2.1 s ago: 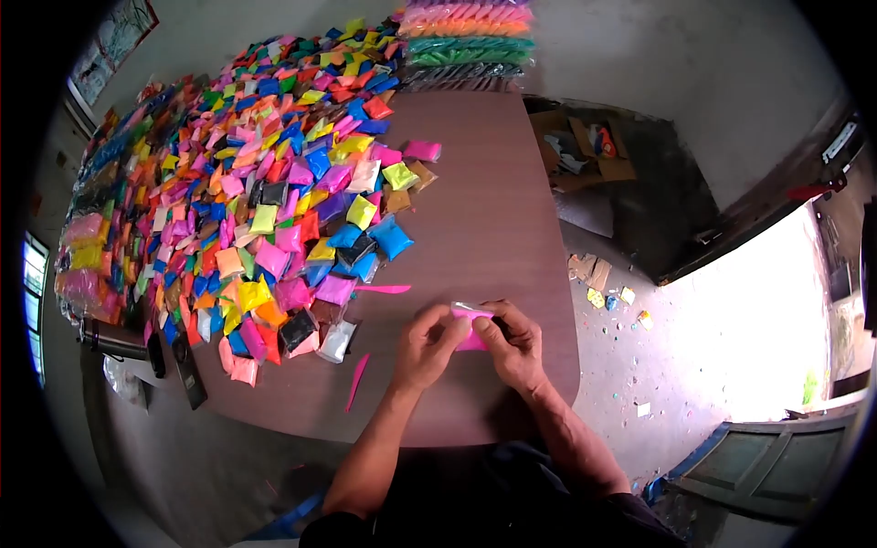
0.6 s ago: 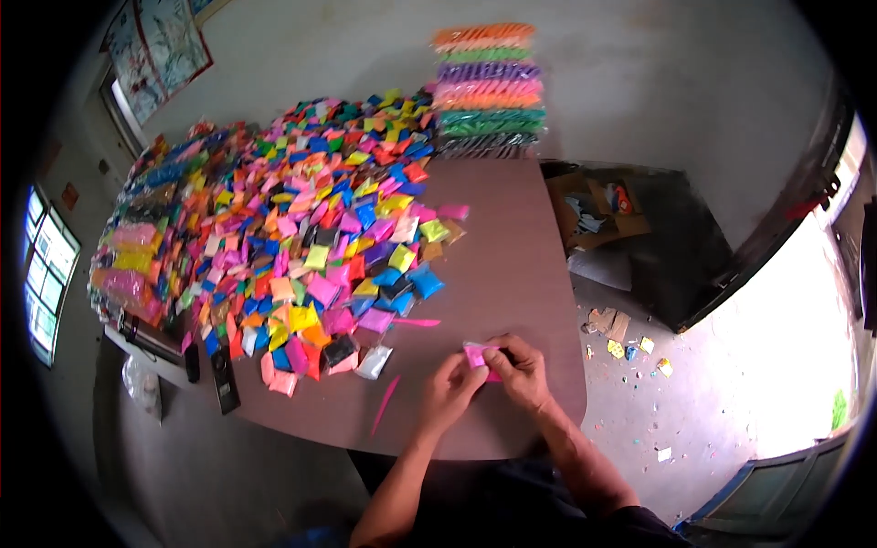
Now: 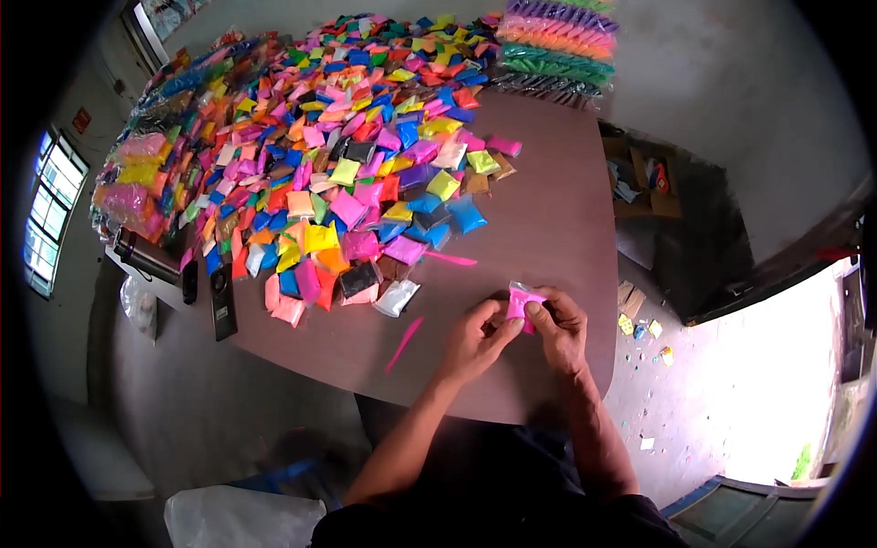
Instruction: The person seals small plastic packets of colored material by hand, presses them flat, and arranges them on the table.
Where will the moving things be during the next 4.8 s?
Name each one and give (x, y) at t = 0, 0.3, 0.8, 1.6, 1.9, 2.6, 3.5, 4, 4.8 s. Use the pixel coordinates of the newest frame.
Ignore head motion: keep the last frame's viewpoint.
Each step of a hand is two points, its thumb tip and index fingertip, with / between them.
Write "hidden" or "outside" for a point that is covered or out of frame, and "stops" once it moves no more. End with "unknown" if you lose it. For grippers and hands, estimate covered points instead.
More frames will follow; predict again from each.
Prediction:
bright pink clay packet: (522, 306) (516, 308) (512, 316) (514, 327) (510, 322) (518, 312) (513, 302) (511, 306) (514, 315)
left hand: (521, 318)/(518, 315) (513, 319)/(509, 321) (507, 316)/(508, 314) (511, 314)/(510, 314) (501, 312)/(501, 312) (510, 314)/(510, 312) (508, 320)/(507, 305) (504, 318)/(504, 313) (511, 313)/(506, 319)
right hand: (532, 306)/(529, 294) (528, 307)/(526, 293) (523, 314)/(520, 303) (521, 314)/(518, 307) (515, 318)/(514, 309) (524, 311)/(521, 297) (520, 313)/(519, 294) (522, 312)/(519, 298) (523, 311)/(518, 302)

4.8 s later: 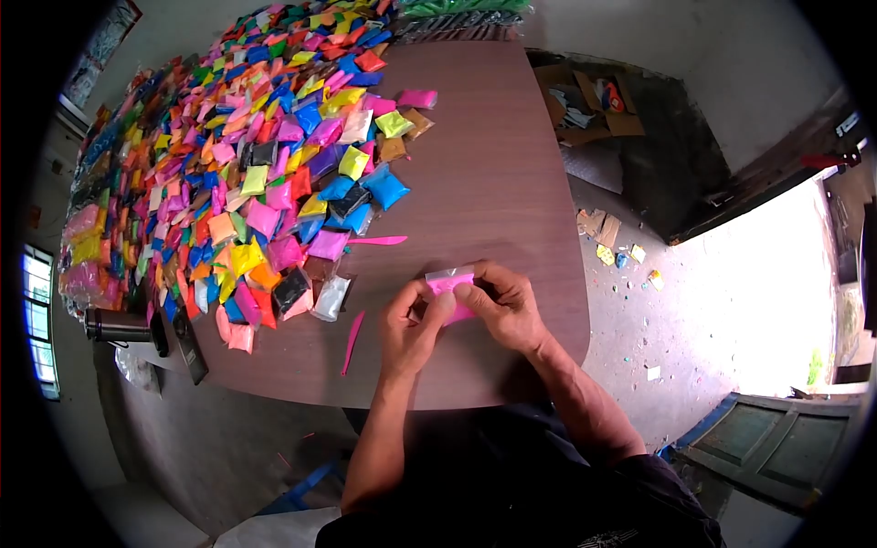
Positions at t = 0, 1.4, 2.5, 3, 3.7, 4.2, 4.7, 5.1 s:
bright pink clay packet: (452, 293) (449, 301) (448, 279) (449, 274) (464, 292) stops
left hand: (447, 293)/(444, 299) (440, 293)/(442, 299) (449, 297)/(448, 287) (446, 298)/(442, 288) (465, 304)/(469, 287) (456, 301)/(453, 287) (455, 300)/(455, 294) (459, 304)/(460, 299)

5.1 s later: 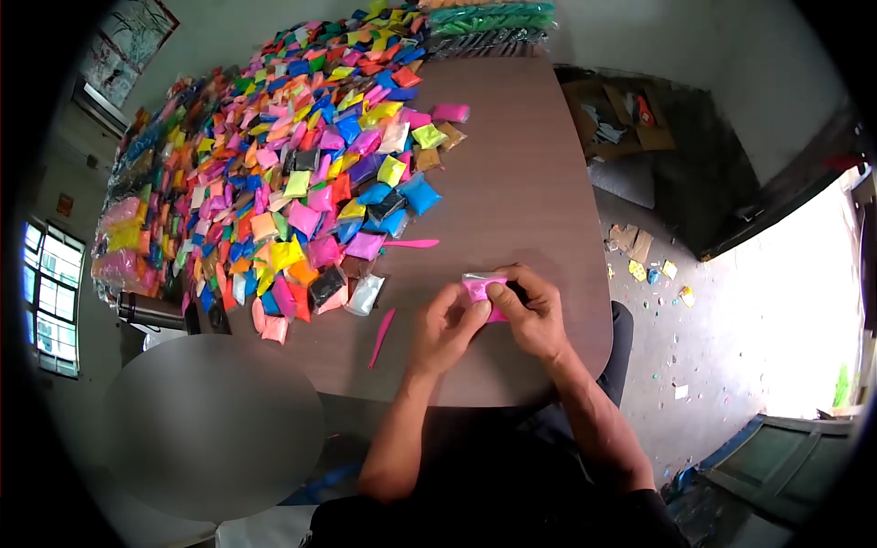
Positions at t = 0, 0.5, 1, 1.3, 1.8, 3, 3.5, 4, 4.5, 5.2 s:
bright pink clay packet: (485, 295) (483, 294) (502, 299) (512, 291) stops
light pink clay packet: (364, 245) (364, 245) (364, 245) (364, 245) (364, 245) (309, 224) (408, 286) (430, 284) (351, 244) (351, 244)
left hand: (483, 301)/(485, 297) (483, 304)/(476, 308) (469, 322)/(461, 310) (436, 333)/(431, 327) (401, 297)/(386, 286) (288, 237)/(296, 231) (373, 264)/(389, 283) (397, 266)/(410, 285) (286, 298)/(287, 296) (302, 221)/(291, 205)
right hand: (493, 290)/(487, 281) (491, 292)/(488, 280) (510, 293)/(514, 272) (533, 296)/(543, 261) (508, 323)/(508, 280) (522, 314)/(521, 277) (523, 310)/(532, 279) (528, 309)/(527, 281) stops

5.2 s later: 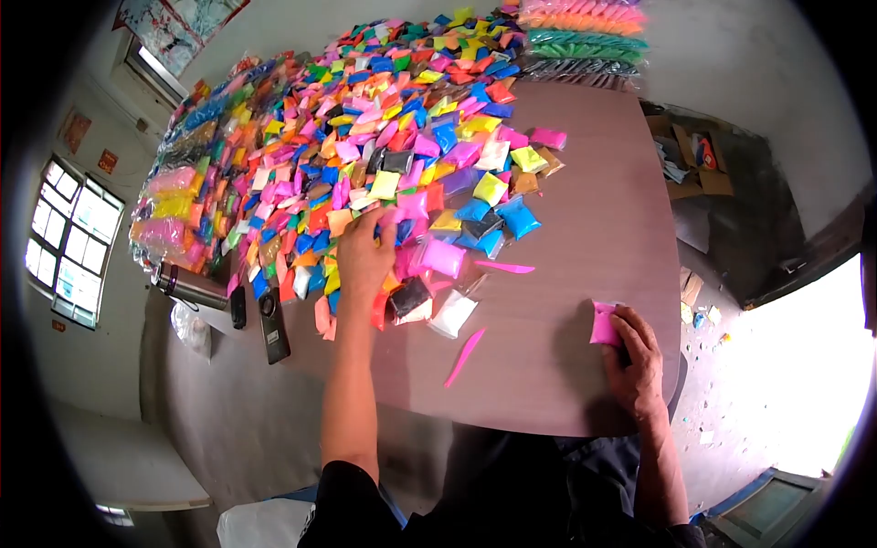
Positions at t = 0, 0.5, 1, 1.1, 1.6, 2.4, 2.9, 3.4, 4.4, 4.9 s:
bright pink clay packet: (606, 323) (608, 322) (619, 319) (620, 319) (621, 341) (621, 357) stops
pink clay packet: (395, 216) (382, 214) (523, 297) (522, 288) (512, 286) stops
pink plastic knife tool: (465, 356) (465, 356) (465, 356) (465, 356) (525, 351) (616, 336) (634, 339) (618, 337) (604, 338) (620, 336)
left hand: (394, 226)/(382, 207) (384, 223)/(378, 207) (520, 292)/(516, 278) (517, 293)/(506, 273) (472, 353)/(466, 346) (605, 336)/(602, 334) (626, 331)/(622, 332) (608, 337)/(601, 336) (594, 340)/(588, 340) (610, 334)/(605, 333)
right hand: (610, 348)/(616, 319) (617, 346)/(620, 323) (624, 347)/(621, 326) (625, 347)/(621, 327) (624, 369)/(624, 349) (625, 386)/(624, 368) stops

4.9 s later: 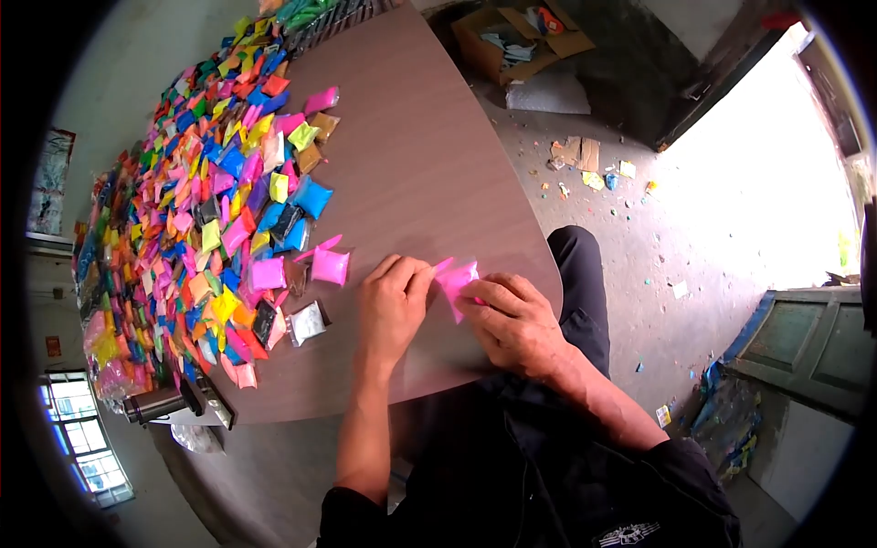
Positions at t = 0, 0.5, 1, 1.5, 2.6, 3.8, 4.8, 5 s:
pink plastic knife tool: (437, 269) (463, 252) (442, 262) (442, 259) (447, 296) (452, 243) (427, 299) (403, 284)
left hand: (432, 270)/(426, 271) (452, 251)/(446, 253) (437, 262)/(430, 266) (435, 262)/(427, 265) (433, 294)/(428, 297) (447, 245)/(441, 246) (429, 301)/(422, 304) (406, 289)/(401, 290)
right hand: (482, 318)/(464, 305) (485, 318)/(465, 303) (483, 319)/(466, 304) (480, 319)/(466, 305) (480, 317)/(465, 301) (473, 318)/(464, 302) (470, 300)/(457, 284) (470, 302)/(458, 286)

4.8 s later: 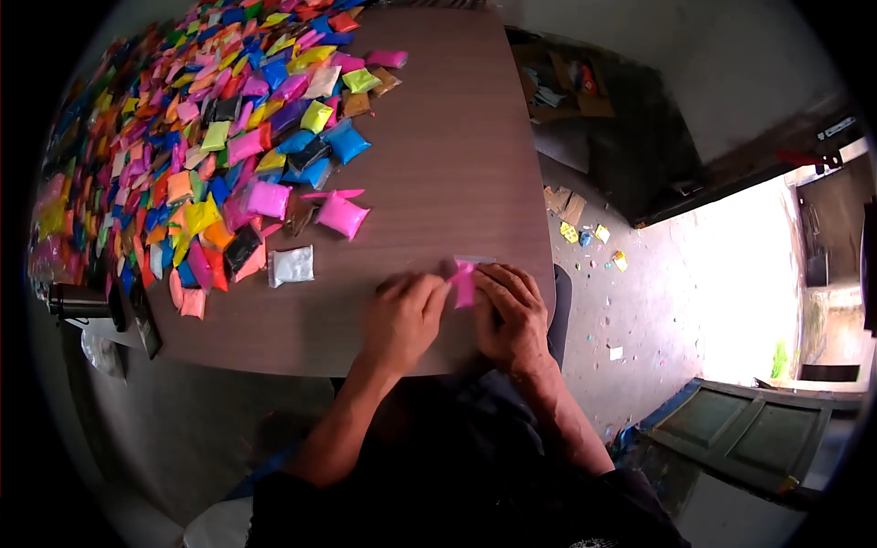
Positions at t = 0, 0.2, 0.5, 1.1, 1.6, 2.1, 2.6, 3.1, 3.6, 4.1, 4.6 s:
bright pink clay packet: (469, 282) (471, 283) (472, 286) (652, 283) (642, 288) (630, 291) (625, 288) (603, 276) (585, 277) (511, 267) (509, 274)
pink plastic knife tool: (452, 278) (437, 256) (386, 262) (584, 292) (578, 289) (568, 310) (576, 317) (506, 272) (483, 294) (389, 290) (495, 290)
left hand: (443, 282)/(436, 283) (427, 263)/(421, 263) (380, 268)/(375, 267) (566, 295)/(563, 294) (561, 287)/(558, 286) (548, 301)/(545, 302) (562, 311)/(559, 311) (504, 284)/(499, 285) (475, 301)/(472, 298) (380, 298)/(377, 296) (486, 294)/(480, 290)
right hand: (483, 293)/(480, 274) (483, 295)/(480, 276) (475, 308)/(478, 272) (648, 299)/(657, 279) (649, 301)/(649, 284) (638, 304)/(636, 285) (631, 300)/(632, 281) (626, 285)/(611, 262) (605, 282)/(587, 266) (521, 270)/(508, 260) (513, 283)/(507, 273)

